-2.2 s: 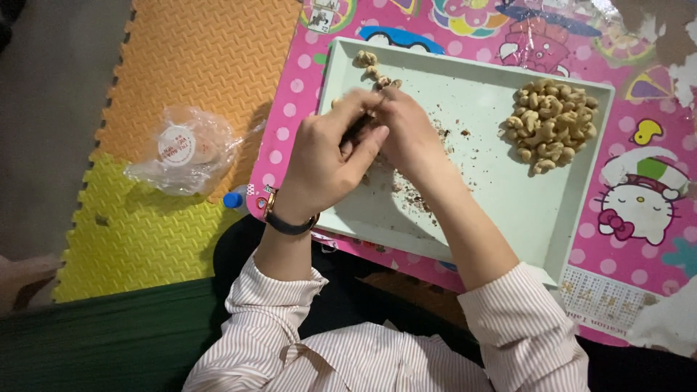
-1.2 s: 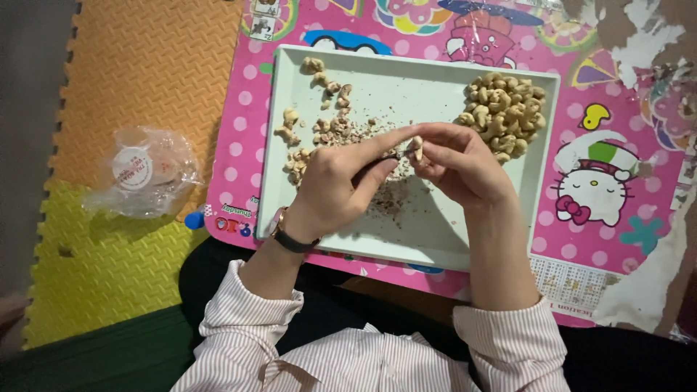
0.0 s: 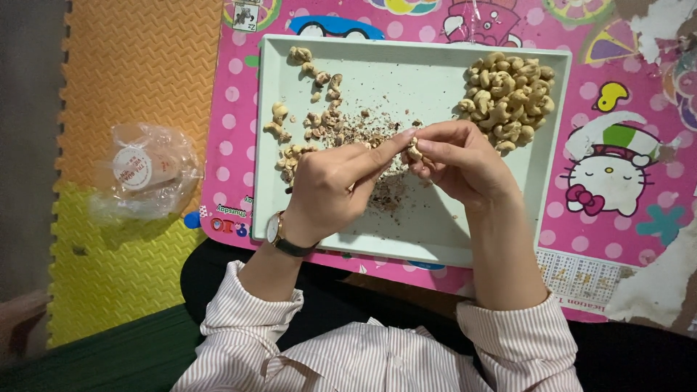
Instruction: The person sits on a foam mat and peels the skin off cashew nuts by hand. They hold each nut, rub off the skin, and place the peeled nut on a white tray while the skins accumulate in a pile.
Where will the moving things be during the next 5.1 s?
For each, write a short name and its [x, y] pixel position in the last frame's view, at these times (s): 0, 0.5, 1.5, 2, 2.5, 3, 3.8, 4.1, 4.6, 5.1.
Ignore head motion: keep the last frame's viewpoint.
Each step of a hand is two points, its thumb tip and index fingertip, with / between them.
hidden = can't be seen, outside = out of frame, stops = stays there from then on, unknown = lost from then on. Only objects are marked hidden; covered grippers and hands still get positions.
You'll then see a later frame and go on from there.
small black-handled knife: hidden hidden hidden [348, 153] [336, 140] [249, 139] [378, 156] [395, 148] stops
cashew nut: [281, 110] [281, 110] [281, 110] [281, 110] [281, 110] [331, 117] [421, 130] stops
left hand: [381, 159]/[406, 137] [377, 157]/[407, 135] [374, 150]/[398, 126] [364, 149]/[369, 143] [357, 141]/[359, 112] [286, 123]/[276, 84] [394, 157]/[401, 113] [392, 151]/[409, 115] stops
right hand: [422, 149]/[410, 140] [422, 148]/[412, 138] [416, 153]/[402, 141] [417, 150]/[407, 130] [522, 92]/[530, 80] [291, 122]/[297, 125] [434, 137]/[415, 121] [436, 132]/[415, 119] [432, 135]/[414, 124] [430, 134]/[415, 123]

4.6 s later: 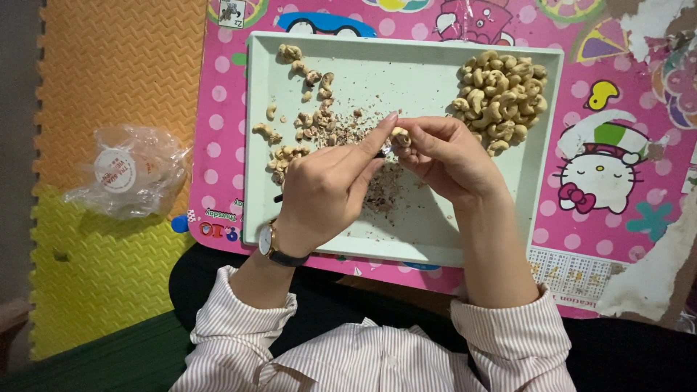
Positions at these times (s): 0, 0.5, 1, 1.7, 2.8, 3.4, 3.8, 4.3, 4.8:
small black-handled knife: [377, 155] [377, 154] [289, 208] hidden hidden [281, 209] [282, 211] [285, 213] [290, 217]
cashew nut: [400, 136] [399, 133] [401, 125] [404, 121] [405, 120] [401, 131] [401, 131] [404, 130] [403, 123]
left hand: [379, 157]/[389, 120] [378, 155]/[388, 120] [356, 159]/[399, 135] [373, 153]/[405, 130] [380, 152]/[397, 127] [371, 158]/[391, 140] [373, 164]/[398, 143] [373, 165]/[401, 145] [372, 161]/[398, 136]
right hand: [414, 136]/[396, 125] [411, 135]/[397, 123] [412, 132]/[403, 120] [413, 128]/[405, 114] [411, 128]/[402, 112] [414, 134]/[401, 121] [414, 136]/[400, 121] [410, 137]/[404, 118] [408, 136]/[406, 118]

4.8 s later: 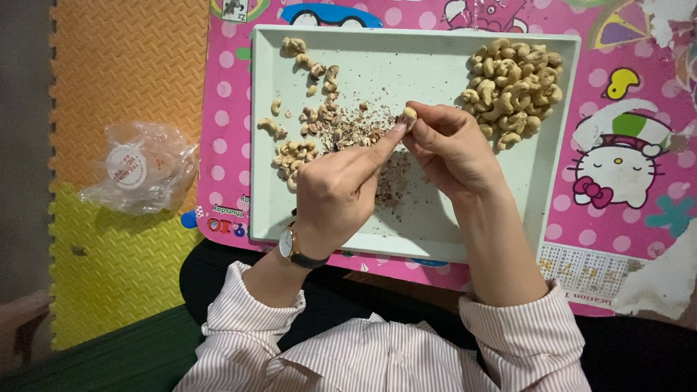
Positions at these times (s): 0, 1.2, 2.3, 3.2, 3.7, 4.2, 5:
small black-handled knife: [294, 212] [366, 140] [377, 137] [376, 139] [361, 152] [346, 163] [346, 164]
cashew nut: [409, 115] [397, 118] stops
left hand: [377, 155]/[403, 128] [369, 138]/[382, 113] [379, 138]/[391, 105] [380, 143]/[390, 104] [379, 138]/[396, 111] [377, 138]/[391, 109] [370, 130]/[392, 106]
right hand: [415, 129]/[413, 110] [413, 123]/[402, 108] [409, 126]/[399, 116] [402, 130]/[400, 115] [404, 132]/[402, 121] [399, 131]/[399, 116] [396, 134]/[399, 115]

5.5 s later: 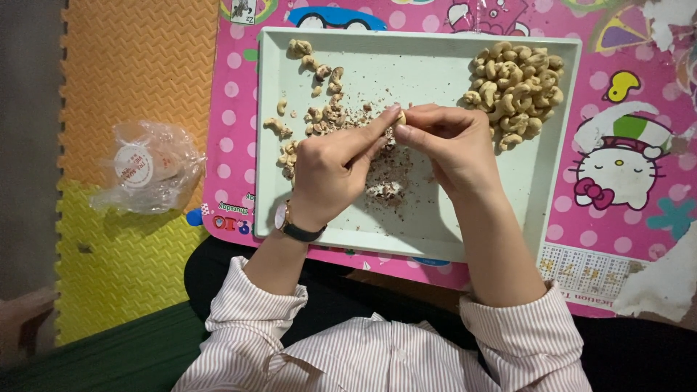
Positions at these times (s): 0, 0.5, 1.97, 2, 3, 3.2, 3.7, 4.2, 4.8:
small black-handled knife: [351, 162] [344, 159] [332, 153] [333, 153] [330, 140] [348, 124] [349, 130] stops
cashew nut: [400, 119] [395, 119] [391, 125] [391, 124] [388, 125] [394, 118] [407, 106] [396, 114] [387, 112]
left hand: [383, 140]/[400, 107] [375, 138]/[392, 106] [371, 137]/[387, 111] [372, 138]/[388, 111] [361, 126]/[375, 96] [355, 124]/[364, 121] [361, 129]/[356, 134] [364, 139]/[356, 139] [381, 136]/[363, 125]
right hand: [399, 132]/[407, 113] [392, 135]/[403, 112] [388, 138]/[397, 121] [388, 137]/[397, 120] [387, 142]/[396, 119] [402, 124]/[398, 101] [417, 115]/[405, 85] [402, 122]/[404, 98] [389, 121]/[389, 102]

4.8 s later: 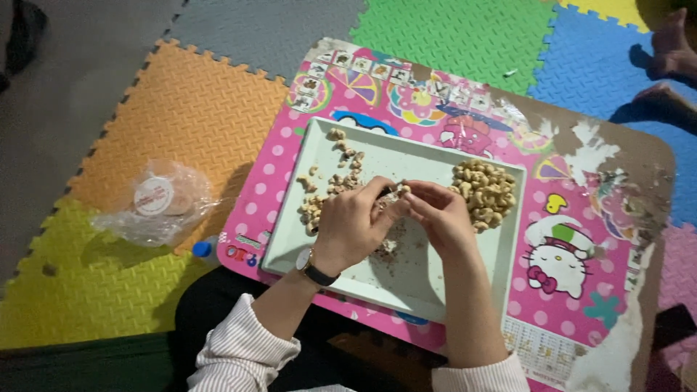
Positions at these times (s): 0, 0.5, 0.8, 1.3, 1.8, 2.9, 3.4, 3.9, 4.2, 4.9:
small black-handled knife: [383, 193] [392, 181] [393, 185] [387, 185] [379, 194] [364, 180] [371, 185] [373, 194] [382, 197] [392, 196]
left hand: [409, 199]/[391, 192] [394, 182]/[392, 186] [394, 184]/[392, 186] [386, 187]/[391, 182] [388, 194]/[396, 171] [362, 180]/[360, 180] [381, 186]/[377, 192] [391, 188]/[396, 173] [391, 199]/[406, 175] [398, 198]/[415, 172]
right hand: [404, 197]/[405, 184] [402, 191]/[404, 182] [401, 194]/[403, 182] [399, 192]/[398, 185] [401, 192]/[400, 182] [407, 186]/[411, 168] [410, 187]/[410, 173] [403, 192]/[401, 181] [407, 202]/[404, 193] [417, 197]/[412, 192]

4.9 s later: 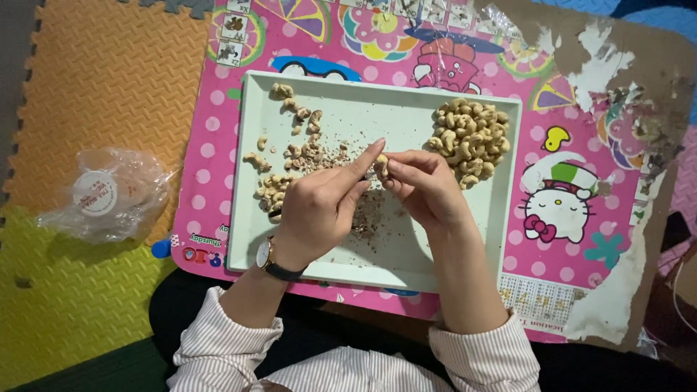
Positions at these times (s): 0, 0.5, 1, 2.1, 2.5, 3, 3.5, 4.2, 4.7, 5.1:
small black-handled knife: [357, 180] [281, 213] [279, 210] [281, 209] [282, 209] [347, 172] [333, 198] [280, 211] [338, 194] [332, 186]
left hand: [366, 180]/[382, 145] [366, 170]/[379, 140] [362, 167]/[379, 140] [364, 169]/[377, 142] [364, 168]/[381, 147] [363, 167]/[384, 148] [366, 174]/[379, 150] [362, 171]/[386, 151] [366, 174]/[382, 154] [355, 163]/[367, 141]
right hand: [392, 166]/[386, 159] [390, 164]/[385, 157] [387, 162]/[378, 157] [387, 164]/[382, 156] [388, 158]/[382, 156] [389, 161]/[382, 157] [387, 165]/[377, 152] [387, 165]/[385, 158] [385, 168]/[382, 155] [371, 169]/[369, 144]

